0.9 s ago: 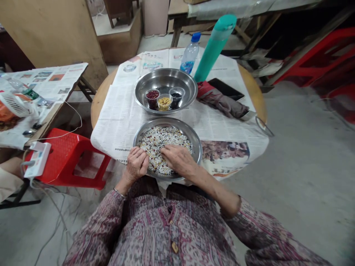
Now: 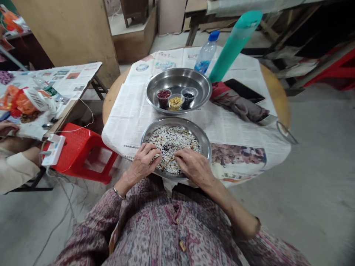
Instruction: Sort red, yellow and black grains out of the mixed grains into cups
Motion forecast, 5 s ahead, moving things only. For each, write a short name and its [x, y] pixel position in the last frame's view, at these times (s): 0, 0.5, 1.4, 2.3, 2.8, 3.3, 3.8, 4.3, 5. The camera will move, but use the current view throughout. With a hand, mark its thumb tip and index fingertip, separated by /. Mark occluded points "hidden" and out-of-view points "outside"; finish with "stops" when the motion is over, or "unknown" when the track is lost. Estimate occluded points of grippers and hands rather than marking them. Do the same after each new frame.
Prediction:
left hand: [161, 156]/[162, 155] [169, 151]/[172, 142] [173, 141]/[176, 139] [158, 143]/[164, 144] [155, 154]/[160, 158] [161, 156]/[163, 158] [162, 156]/[163, 157] [162, 156]/[164, 157] [165, 161]/[167, 160]
right hand: [177, 156]/[175, 158] [179, 154]/[177, 155] [185, 153]/[181, 153] [183, 153]/[180, 154] [180, 154]/[177, 155] stops

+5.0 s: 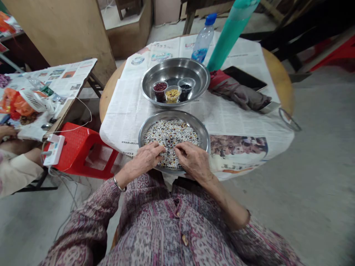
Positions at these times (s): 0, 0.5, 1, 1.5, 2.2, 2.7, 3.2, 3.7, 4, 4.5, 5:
left hand: [163, 155]/[165, 154] [163, 143]/[165, 144] [175, 145]/[179, 143] [163, 142]/[162, 140] [166, 150]/[166, 147] [165, 147]/[165, 148] [168, 157]/[169, 155] [164, 143]/[164, 143] [159, 158]/[160, 157] [162, 143]/[167, 144] [164, 148]/[166, 150]

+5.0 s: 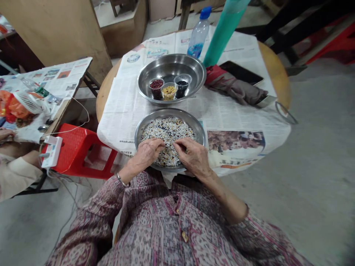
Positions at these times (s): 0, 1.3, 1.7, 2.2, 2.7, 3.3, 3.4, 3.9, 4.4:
left hand: [163, 146]/[165, 148] [170, 140]/[170, 136] [170, 141]/[173, 137] [166, 145]/[170, 144] [161, 149]/[164, 148] stops
right hand: [175, 144]/[173, 146] [172, 146]/[169, 146] [170, 146]/[169, 147] [176, 145]/[174, 147] [180, 143]/[176, 145] [173, 135]/[173, 137] [173, 134]/[172, 136] [184, 133]/[181, 135] [173, 133]/[171, 134]

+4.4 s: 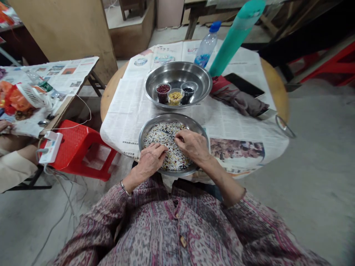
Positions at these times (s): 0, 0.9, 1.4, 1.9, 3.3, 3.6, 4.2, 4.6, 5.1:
left hand: [165, 152]/[168, 152] [165, 151]/[167, 152] [166, 151]/[167, 152] [163, 147]/[167, 147] [163, 139]/[160, 139] [170, 162]/[175, 150] [168, 139]/[169, 131] [187, 149]/[191, 137] [168, 146]/[168, 147]
right hand: [177, 137]/[174, 138] [174, 138]/[171, 135] [183, 134]/[181, 132] [177, 155]/[173, 155] [191, 150]/[190, 159] stops

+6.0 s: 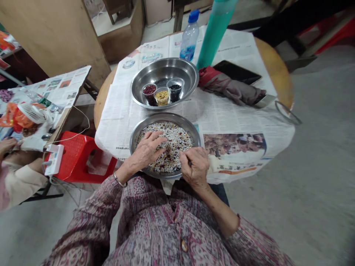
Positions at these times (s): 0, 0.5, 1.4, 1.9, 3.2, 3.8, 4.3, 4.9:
left hand: [164, 149]/[167, 142] [148, 149]/[153, 149] [151, 159]/[160, 160] [136, 153]/[137, 155] [146, 160]/[145, 151] [167, 150]/[169, 144] [166, 169]/[173, 172] [154, 141]/[158, 135]

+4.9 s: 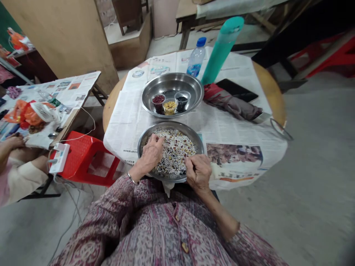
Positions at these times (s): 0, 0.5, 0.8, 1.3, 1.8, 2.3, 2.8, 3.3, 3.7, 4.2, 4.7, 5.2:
left hand: [161, 146]/[165, 141] [183, 171]/[193, 161] [189, 157]/[191, 154] [156, 146]/[158, 146] [144, 152]/[150, 147] [142, 156]/[149, 145] [142, 154]/[145, 140] [142, 154]/[146, 141] [139, 148]/[144, 142] [139, 148]/[144, 142] stops
right hand: [186, 159]/[187, 168] [194, 160]/[190, 162] [193, 159]/[190, 160] [190, 159]/[188, 159] [180, 148]/[180, 138] [159, 133]/[162, 131] [149, 155]/[148, 152] [167, 145]/[167, 146] [146, 154]/[145, 153] [170, 163]/[168, 164] [154, 144]/[151, 141] [166, 168]/[166, 170]

